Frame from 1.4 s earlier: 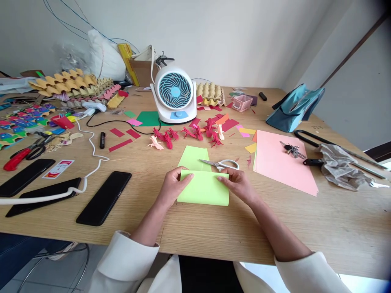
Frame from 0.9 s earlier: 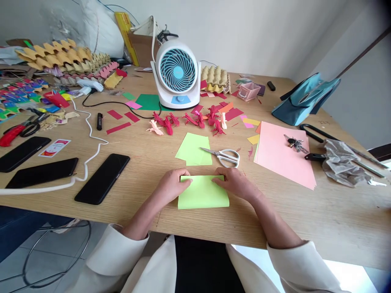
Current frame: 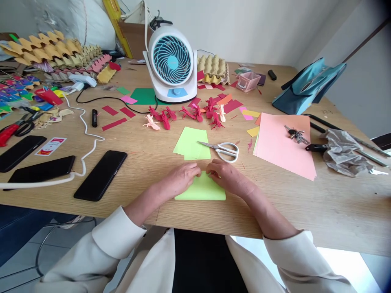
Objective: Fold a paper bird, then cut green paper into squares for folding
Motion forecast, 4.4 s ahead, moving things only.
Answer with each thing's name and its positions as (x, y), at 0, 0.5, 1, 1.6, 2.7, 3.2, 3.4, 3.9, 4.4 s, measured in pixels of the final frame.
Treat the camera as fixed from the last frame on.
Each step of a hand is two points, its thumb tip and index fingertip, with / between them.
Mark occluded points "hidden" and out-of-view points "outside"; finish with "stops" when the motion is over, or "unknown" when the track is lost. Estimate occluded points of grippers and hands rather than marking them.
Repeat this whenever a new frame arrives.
left hand: (190, 175)/(199, 179) (211, 210)/(202, 189) (211, 213)/(205, 190) (208, 218)/(205, 194) (217, 235)/(207, 193) (218, 242)/(219, 198) (223, 251)/(217, 199) (228, 247)/(226, 201) (199, 240)/(189, 200)
right hand: (214, 173)/(207, 176) (214, 174)/(208, 176) (206, 177)/(199, 179) stops

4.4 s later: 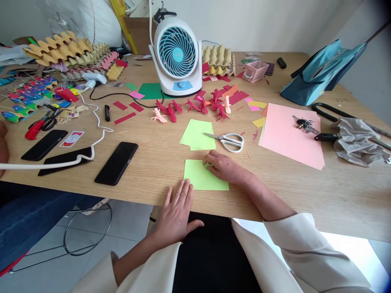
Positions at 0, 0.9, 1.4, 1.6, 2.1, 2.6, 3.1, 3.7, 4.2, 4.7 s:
light green paper sheet: (205, 175) (197, 174) (198, 166) (199, 157) (214, 145) (215, 150) (216, 152) (208, 145) (207, 142) (211, 149)
left hand: (205, 221)/(195, 186) (187, 189)/(192, 184) (185, 176)/(193, 176) (189, 146)/(186, 129) (214, 144)/(212, 140) (214, 147)/(215, 148) (216, 151)/(217, 152) (208, 143)/(208, 145) (210, 143)/(208, 140) (214, 151)/(213, 145)
right hand: (209, 167)/(205, 166) (205, 187)/(198, 175) (205, 175)/(202, 177) (211, 160)/(211, 169) (226, 139)/(222, 141) (227, 139)/(223, 143) (232, 136)/(226, 143) (216, 146)/(214, 156) (216, 145)/(217, 158) (225, 139)/(222, 148)

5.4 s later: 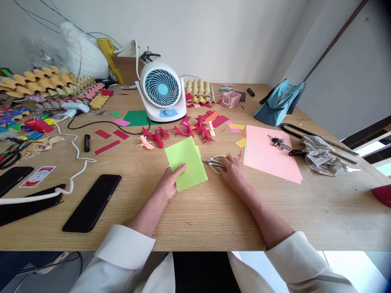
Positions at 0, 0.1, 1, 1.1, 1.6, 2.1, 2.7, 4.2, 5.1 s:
light green paper sheet: (186, 164) (183, 162) (169, 156) (168, 157) (167, 156) (167, 156) (166, 156) (170, 156) (177, 159)
white-handled scissors: (213, 163) (212, 162) (205, 175) (200, 182) (197, 186) (197, 185) (198, 185) (203, 181) (204, 179)
left hand: (188, 165)/(187, 159) (183, 161)/(183, 157) (172, 156)/(171, 157) (171, 157)/(170, 157) (169, 156)/(167, 157) (169, 155)/(168, 153) (169, 156)/(167, 153) (173, 157)/(172, 153) (179, 160)/(179, 157)
right hand: (218, 166)/(215, 159) (216, 166)/(215, 159) (214, 179)/(204, 187) (213, 185)/(204, 198) (207, 188)/(203, 202) (208, 187)/(204, 200) (208, 186)/(204, 200) (210, 180)/(206, 194) (208, 179)/(203, 192)

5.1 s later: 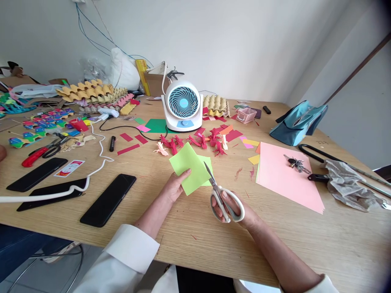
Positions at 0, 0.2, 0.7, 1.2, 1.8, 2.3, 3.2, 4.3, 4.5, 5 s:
light green paper sheet: (190, 168) (190, 167) (189, 168) (194, 171) (194, 171) (193, 171) (196, 174) stops
left hand: (192, 169)/(192, 166) (191, 169)/(192, 165) (191, 169)/(191, 165) (197, 173)/(197, 169) (196, 173)/(197, 168) (192, 169)/(195, 166) (195, 172)/(197, 170) stops

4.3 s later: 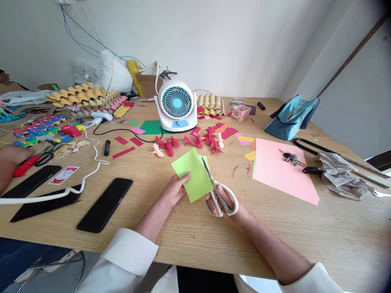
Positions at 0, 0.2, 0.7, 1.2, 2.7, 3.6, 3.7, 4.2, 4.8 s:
light green paper sheet: (193, 175) (193, 175) (193, 175) (195, 177) (201, 183) (201, 184) (201, 183) (200, 179) (200, 179)
white-handled scissors: (216, 187) (215, 187) (215, 187) (216, 186) (219, 183) (220, 180) (222, 179) (238, 167) (240, 171)
left hand: (193, 174)/(195, 171) (193, 173)/(195, 171) (193, 173)/(195, 170) (196, 176)/(198, 172) (201, 181)/(203, 177) (203, 183)/(205, 178) (202, 182)/(205, 178) (198, 178)/(198, 173) (198, 178)/(199, 172)
right hand: (217, 185)/(207, 199) (217, 185)/(208, 199) (216, 185)/(209, 199) (217, 184)/(212, 203) (218, 181)/(213, 198) (221, 179)/(215, 194) (224, 178)/(215, 190) (236, 173)/(241, 178) (241, 177)/(246, 175)

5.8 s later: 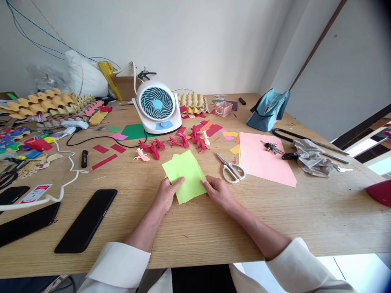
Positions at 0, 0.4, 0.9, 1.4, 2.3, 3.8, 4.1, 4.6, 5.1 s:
light green paper sheet: (188, 176) (201, 166) (211, 163) (212, 163) (209, 161) (188, 178) (189, 178) (191, 203) (187, 175)
light green paper piece: hidden (170, 168) (148, 168) (157, 170) (175, 170) (174, 164) stops
left hand: (187, 178)/(186, 172) (174, 169)/(171, 167) (154, 167)/(153, 163) (164, 169)/(162, 165) (194, 187)/(195, 183) (174, 167)/(182, 163) (163, 163)/(183, 164) (182, 177)/(190, 179) (176, 171)/(176, 166)
right hand: (201, 180)/(206, 191) (214, 168)/(218, 178) (225, 166)/(223, 162) (226, 164)/(224, 159) (222, 164)/(222, 159) (208, 181)/(206, 181) (211, 182)/(205, 182) (210, 186)/(213, 193) (207, 182)/(201, 167)

